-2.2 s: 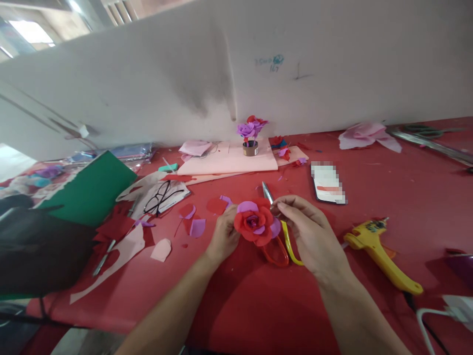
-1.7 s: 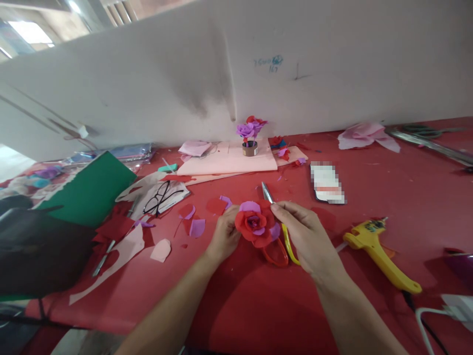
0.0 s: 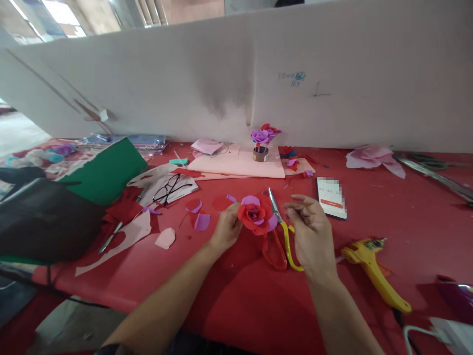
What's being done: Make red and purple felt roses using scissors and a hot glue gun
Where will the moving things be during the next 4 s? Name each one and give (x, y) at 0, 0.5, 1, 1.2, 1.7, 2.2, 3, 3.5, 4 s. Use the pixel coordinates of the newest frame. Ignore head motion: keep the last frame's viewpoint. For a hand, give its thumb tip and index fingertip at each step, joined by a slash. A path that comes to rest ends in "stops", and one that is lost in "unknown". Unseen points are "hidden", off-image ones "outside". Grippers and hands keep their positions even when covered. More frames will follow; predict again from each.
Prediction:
red and purple felt rose: (256, 214) (259, 221) (260, 223) (263, 225) (254, 213) (240, 197) (252, 210) stops
left hand: (246, 214)/(251, 221) (251, 219)/(255, 225) (254, 220)/(255, 227) (256, 221)/(257, 229) (247, 215)/(252, 219) (229, 204)/(235, 208) (239, 223)/(246, 226) (243, 220)/(247, 224) (244, 218)/(248, 223)
right hand: (290, 207)/(294, 202) (301, 200)/(287, 203) (274, 213)/(271, 220) (274, 213)/(269, 212) (291, 203)/(283, 206) (272, 213)/(269, 219) (262, 216)/(258, 221) (258, 220)/(257, 229) (260, 217)/(262, 233)

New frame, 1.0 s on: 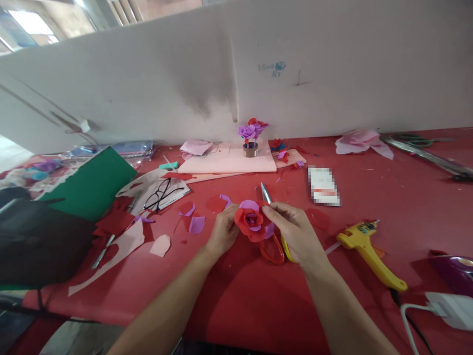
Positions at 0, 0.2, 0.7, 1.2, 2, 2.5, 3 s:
red and purple felt rose: (252, 220) (255, 222) (247, 210) (231, 195) (244, 207) stops
left hand: (247, 217)/(249, 224) (249, 218)/(251, 226) (240, 213)/(246, 216) (221, 204)/(228, 207) (233, 222)/(239, 224) (237, 218)/(241, 222) (237, 216)/(241, 221)
right hand: (265, 209)/(263, 216) (264, 208)/(260, 208) (281, 197)/(274, 200) (263, 208)/(261, 215) (252, 212)/(250, 218) (249, 217)/(249, 227) (250, 214)/(254, 230)

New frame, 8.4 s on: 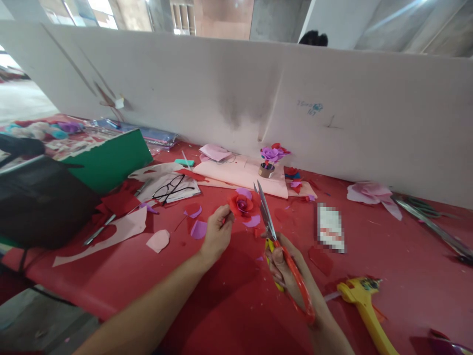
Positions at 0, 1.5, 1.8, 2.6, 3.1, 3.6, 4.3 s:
red and purple felt rose: (243, 206) hidden (230, 197) (228, 196) (230, 199) (234, 201) (237, 201)
scissors with red and yellow handles: (275, 247) (271, 246) (270, 246) (269, 245) (270, 245) (272, 246) (282, 239)

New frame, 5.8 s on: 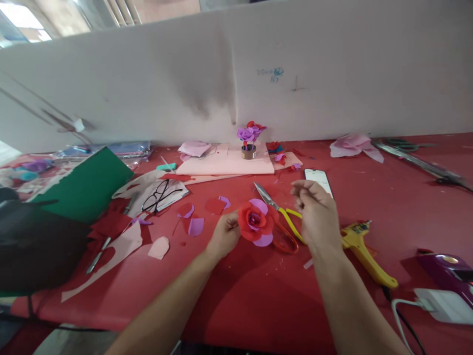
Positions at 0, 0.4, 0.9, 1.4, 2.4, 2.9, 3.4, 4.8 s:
red and purple felt rose: (256, 221) (262, 231) (252, 219) (230, 201) (238, 203) (257, 224) (255, 221) (212, 189)
left hand: (255, 226)/(257, 228) (253, 228)/(259, 234) (252, 224)/(254, 224) (228, 210)/(231, 209) (241, 212)/(242, 217) (257, 229)/(259, 232) (259, 228)/(256, 233) (213, 196)/(213, 198)
right hand: (300, 191)/(298, 190) (256, 207)/(254, 215) (298, 179)/(288, 201) (270, 198)/(267, 206) (276, 192)/(270, 199) (256, 206)/(255, 210) (265, 197)/(261, 204) (229, 198)/(227, 199)

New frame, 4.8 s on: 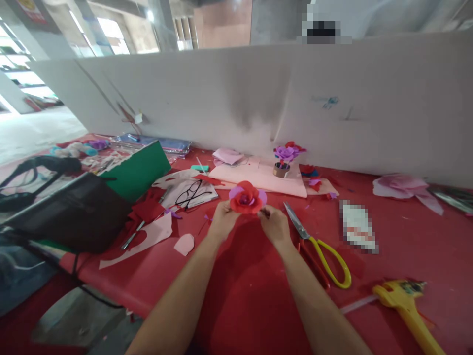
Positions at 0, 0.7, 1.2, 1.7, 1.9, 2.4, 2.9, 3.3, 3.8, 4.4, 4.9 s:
red and purple felt rose: (247, 198) (279, 229) (282, 231) (281, 227) (281, 226) (281, 226) (280, 225) (278, 224) (264, 210) (279, 225) (273, 222)
left hand: (250, 206)/(248, 208) (284, 237)/(280, 238) (284, 238)/(281, 234) (278, 231)/(277, 233) (278, 232)/(278, 233) (276, 230)/(277, 231) (280, 232)/(278, 230) (276, 229)/(275, 226) (265, 219)/(264, 217) (278, 233)/(277, 231) (275, 228)/(273, 225)
right hand: (259, 211)/(257, 211) (292, 228)/(291, 224) (289, 232)/(286, 222) (296, 226)/(294, 225) (298, 226)/(295, 224) (309, 223)/(301, 222) (309, 220)/(297, 217) (309, 219)/(296, 216) (295, 225)/(289, 226) (313, 218)/(303, 216) (298, 218)/(295, 220)

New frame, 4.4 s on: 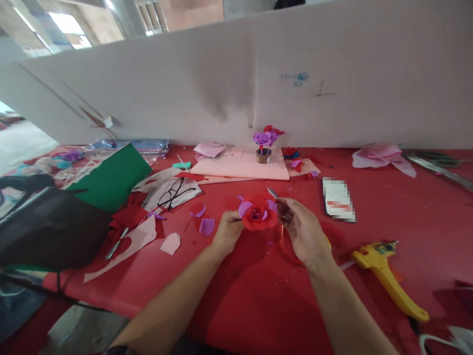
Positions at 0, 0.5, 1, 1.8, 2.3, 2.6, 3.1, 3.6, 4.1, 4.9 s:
red and purple felt rose: (258, 213) (252, 211) (250, 209) (263, 219) (263, 221) (264, 222) (266, 223) (265, 219) (246, 201) (258, 219)
left hand: (257, 221)/(258, 219) (254, 216)/(253, 213) (248, 213)/(247, 215) (263, 226)/(260, 225) (262, 227)/(262, 226) (262, 229)/(262, 226) (262, 229)/(259, 230) (261, 227)/(263, 222) (245, 210)/(246, 205) (256, 225)/(255, 225)
right hand: (287, 201)/(279, 200) (276, 203)/(275, 205) (273, 204)/(274, 202) (278, 204)/(276, 205) (278, 203)/(275, 203) (278, 203)/(276, 204) (280, 202)/(275, 202) (272, 209)/(271, 205) (283, 204)/(281, 204) (272, 208)/(272, 206)

